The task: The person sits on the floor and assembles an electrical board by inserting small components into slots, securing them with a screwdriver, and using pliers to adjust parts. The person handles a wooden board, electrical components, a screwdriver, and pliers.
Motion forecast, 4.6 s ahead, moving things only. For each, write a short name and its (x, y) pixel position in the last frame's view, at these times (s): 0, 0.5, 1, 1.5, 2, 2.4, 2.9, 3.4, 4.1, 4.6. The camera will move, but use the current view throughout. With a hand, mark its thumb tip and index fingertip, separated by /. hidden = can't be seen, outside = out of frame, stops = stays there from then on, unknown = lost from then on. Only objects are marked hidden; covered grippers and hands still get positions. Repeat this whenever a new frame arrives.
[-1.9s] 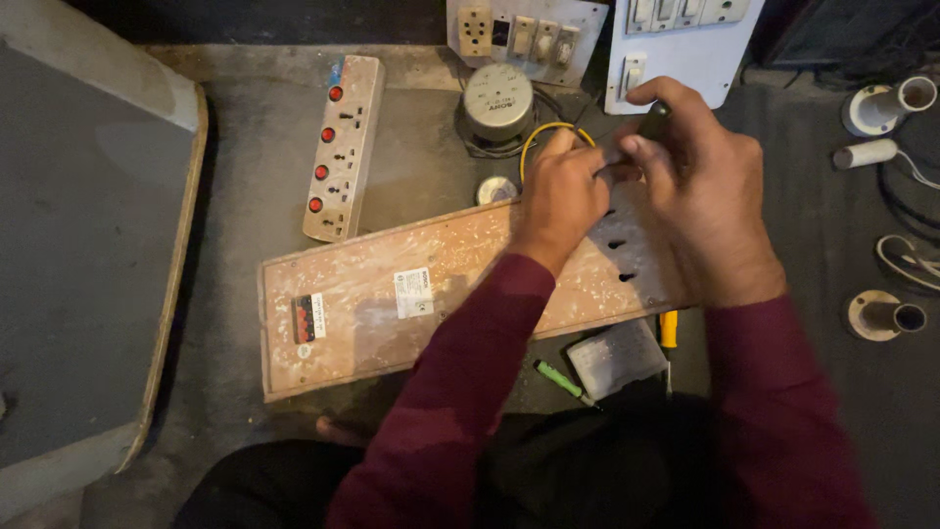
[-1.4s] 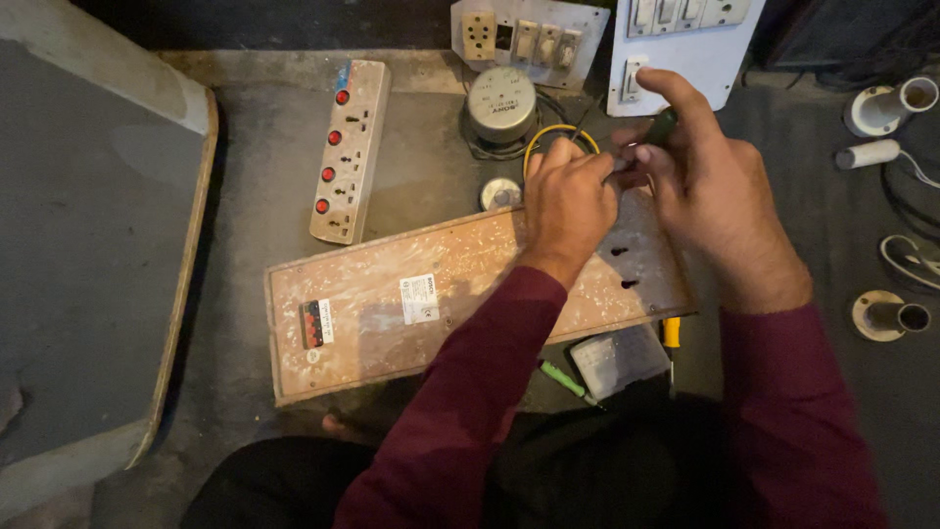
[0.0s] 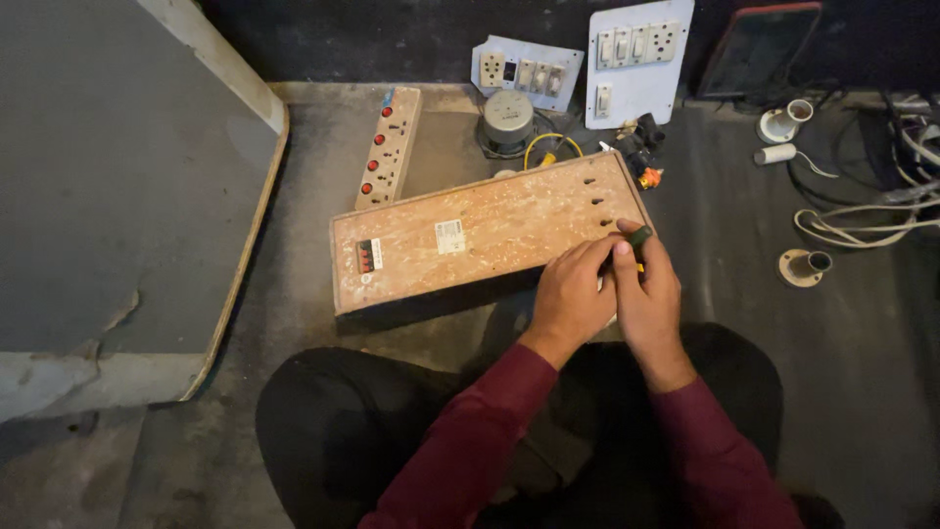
dark green screwdriver: (632, 244) (635, 250) hidden hidden hidden hidden (672, 259) (672, 259) (672, 259) hidden
rusty pliers with ribbed handles: hidden hidden hidden hidden hidden outside outside outside (933, 407) (703, 255)
left hand: (616, 263)/(621, 239) (626, 270)/(628, 246) (636, 266)/(642, 235) (673, 269)/(682, 238) (716, 280)/(734, 246) (898, 357)/(916, 332) outside (923, 528)/(935, 484) (920, 408)/(907, 424) (685, 282)/(692, 291)
right hand: (621, 245)/(623, 225) (628, 251)/(627, 231) (636, 255)/(654, 224) (674, 258)/(684, 233) (722, 269)/(732, 241) (899, 347)/(914, 324) outside (910, 492)/outside (925, 426)/outside (716, 287)/(730, 267)

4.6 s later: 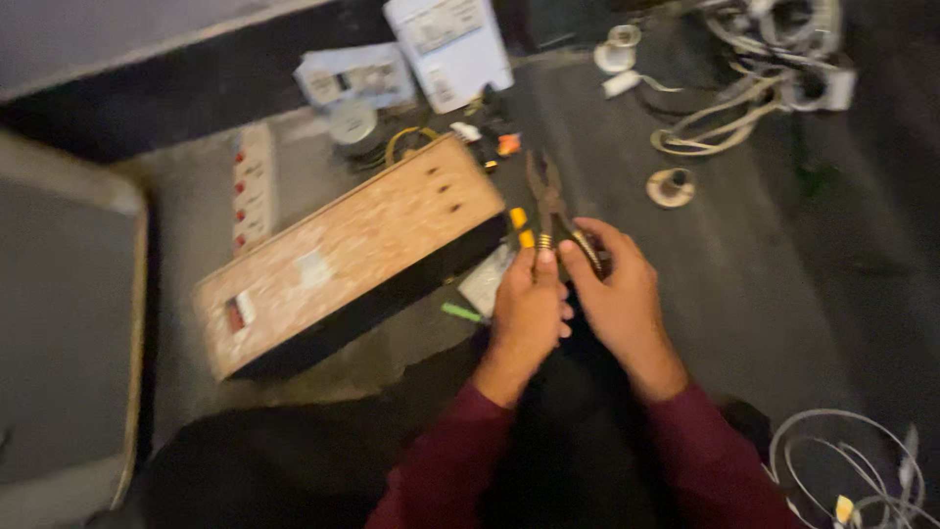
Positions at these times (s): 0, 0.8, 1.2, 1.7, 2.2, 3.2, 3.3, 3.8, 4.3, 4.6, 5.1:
wooden speaker box: (350, 262) (350, 262) (350, 262) (350, 262) (350, 262) (363, 269) (362, 267) (361, 267) (364, 266) (364, 271) (366, 274)
rusty pliers with ribbed handles: (555, 220) (454, 208) (454, 204) (452, 205) (455, 210) (460, 207) (463, 204) (474, 203) (473, 203) (469, 204) (476, 213)
left hand: (548, 249)/(563, 254) (439, 213)/(445, 222) (460, 210)/(447, 215) (440, 216)/(440, 215) (434, 231)/(443, 212) (420, 223)/(407, 191) (421, 221)/(407, 191) (427, 224)/(414, 195) (429, 223)/(415, 194) (432, 228)/(412, 195) (443, 227)/(399, 194)
right hand: (570, 247)/(582, 224) (464, 207)/(470, 195) (468, 208)/(469, 192) (471, 208)/(472, 190) (448, 241)/(471, 190) (449, 239)/(471, 189) (457, 240)/(474, 182) (471, 228)/(484, 175) (468, 231)/(486, 187) (459, 234)/(488, 192) (469, 243)/(495, 195)

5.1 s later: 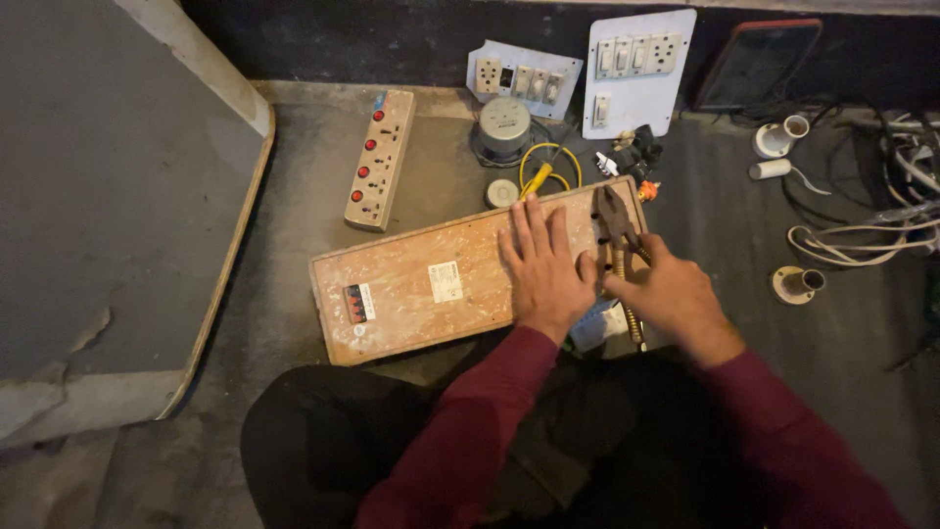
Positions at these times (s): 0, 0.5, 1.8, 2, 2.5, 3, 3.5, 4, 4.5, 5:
rusty pliers with ribbed handles: (621, 250) (639, 259) (633, 276) (628, 283) (633, 283) (623, 275) (631, 274) (623, 271) (604, 264) (603, 265)
left hand: (588, 255)/(553, 206) (594, 238)/(561, 193) (593, 248)/(562, 204) (592, 246)/(560, 202) (593, 245)/(562, 203) (591, 247)/(560, 203) (590, 247)/(559, 203) (590, 249)/(559, 205) (587, 246)/(559, 202) (562, 237)/(558, 201)
right hand: (607, 280)/(644, 236) (629, 301)/(661, 250) (614, 306)/(634, 275) (614, 308)/(647, 280) (626, 297)/(648, 280) (631, 273)/(629, 286) (605, 295)/(629, 289) (631, 283)/(632, 285) (588, 279)/(622, 289) (579, 281)/(624, 296)

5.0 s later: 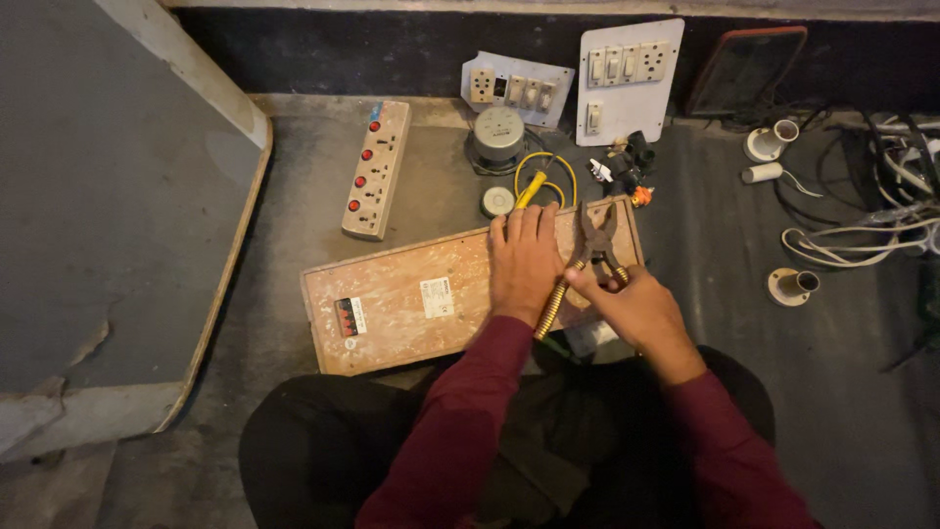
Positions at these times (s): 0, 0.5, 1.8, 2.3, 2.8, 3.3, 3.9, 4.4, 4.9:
wooden speaker box: (474, 288) (473, 288) (469, 286) (472, 278) (474, 269) stops
rusty pliers with ribbed handles: (593, 263) (593, 264) (607, 270) (620, 297) (618, 284) (554, 301) (582, 303) (586, 309) (561, 310)
left hand: (553, 237)/(549, 201) (553, 236)/(549, 200) (548, 234)/(547, 199) (544, 227)/(543, 195) (571, 279)/(578, 252) (546, 300)/(539, 286) (567, 309)/(555, 278) (571, 304)/(576, 288) (544, 291)/(560, 279)
right hand: (570, 278)/(615, 293) (568, 277)/(609, 284) (583, 281)/(627, 282) (606, 298)/(606, 322) (626, 289)/(606, 299) (567, 316)/(557, 321) (601, 321)/(589, 306) (621, 362)/(606, 296) (560, 328)/(570, 309)

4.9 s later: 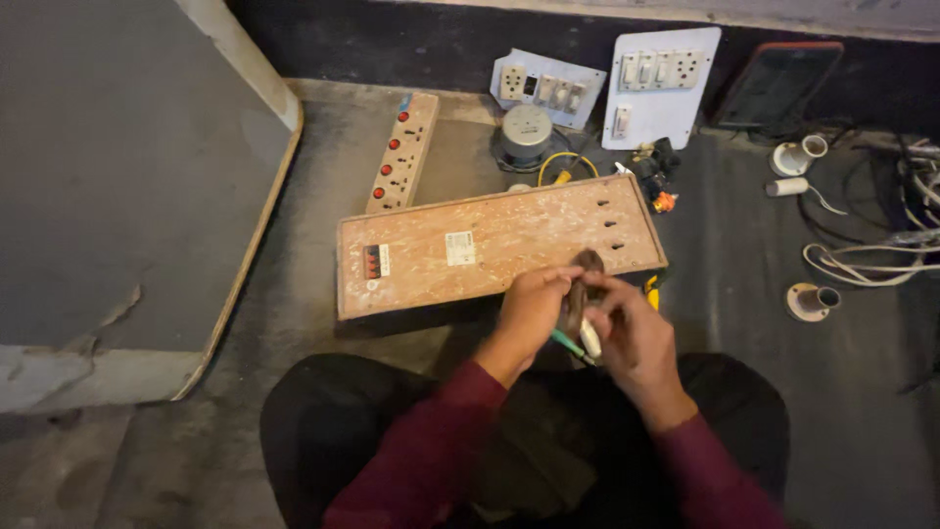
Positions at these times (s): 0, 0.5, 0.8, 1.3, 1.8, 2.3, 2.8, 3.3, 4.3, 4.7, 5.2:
rusty pliers with ribbed handles: (585, 297) (612, 186) (676, 148) (664, 138) (673, 143) (671, 138) (675, 139) (684, 153) (680, 140) (679, 142) (669, 129)
left hand: (568, 279)/(584, 270) (565, 249)/(573, 210) (572, 205)/(565, 170) (582, 209)/(569, 183) stops
right hand: (583, 312)/(595, 293) (666, 163)/(652, 143) (760, 138)/(750, 114) (712, 122)/(714, 109) (735, 128)/(730, 116) (741, 126)/(748, 101) (747, 130)/(733, 99) (768, 135)/(745, 112) (774, 126)/(741, 110) (773, 131)/(740, 117) (756, 126)/(734, 98)

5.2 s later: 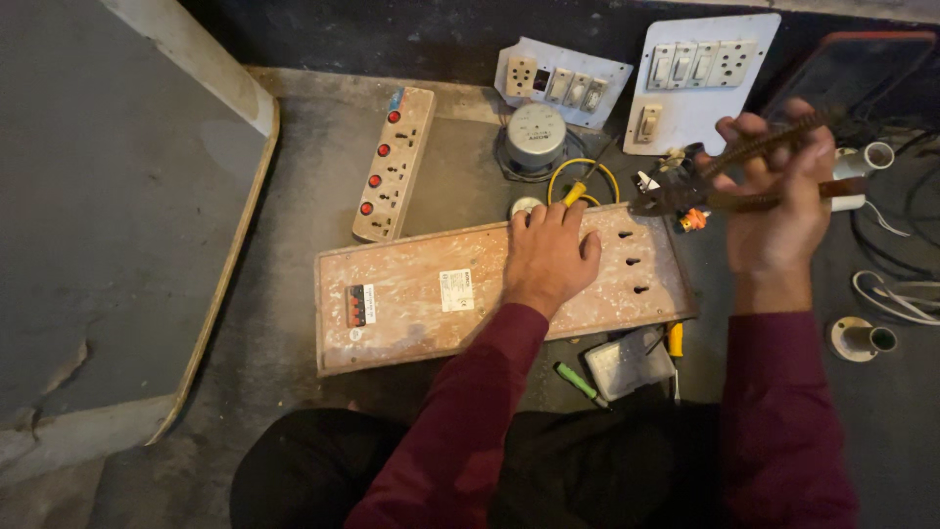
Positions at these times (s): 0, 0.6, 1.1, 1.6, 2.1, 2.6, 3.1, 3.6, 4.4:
wooden speaker box: (502, 289) (504, 290) (503, 290) (507, 297) (495, 311) stops
dark green screwdriver: hidden hidden hidden hidden hidden hidden (677, 299) (741, 273) (716, 274)
rusty pliers with ribbed handles: (724, 184) (732, 176) (752, 180) (850, 308) outside (612, 459) (619, 445) stops
left hand: (595, 237)/(579, 203) (594, 237)/(578, 205) (596, 241)/(579, 204) (601, 275)/(603, 232) (646, 387)/(640, 336) (549, 397)/(564, 360) (602, 376)/(608, 350) (609, 350)/(623, 338) (623, 308)/(625, 291)
right hand: (825, 155)/(793, 111) (815, 137)/(774, 138) (860, 152)/(801, 145) outside/(880, 222) (764, 327)/(705, 307) (616, 346)/(629, 329) (639, 318)/(652, 317) (692, 288)/(715, 273) (674, 289)/(687, 286)

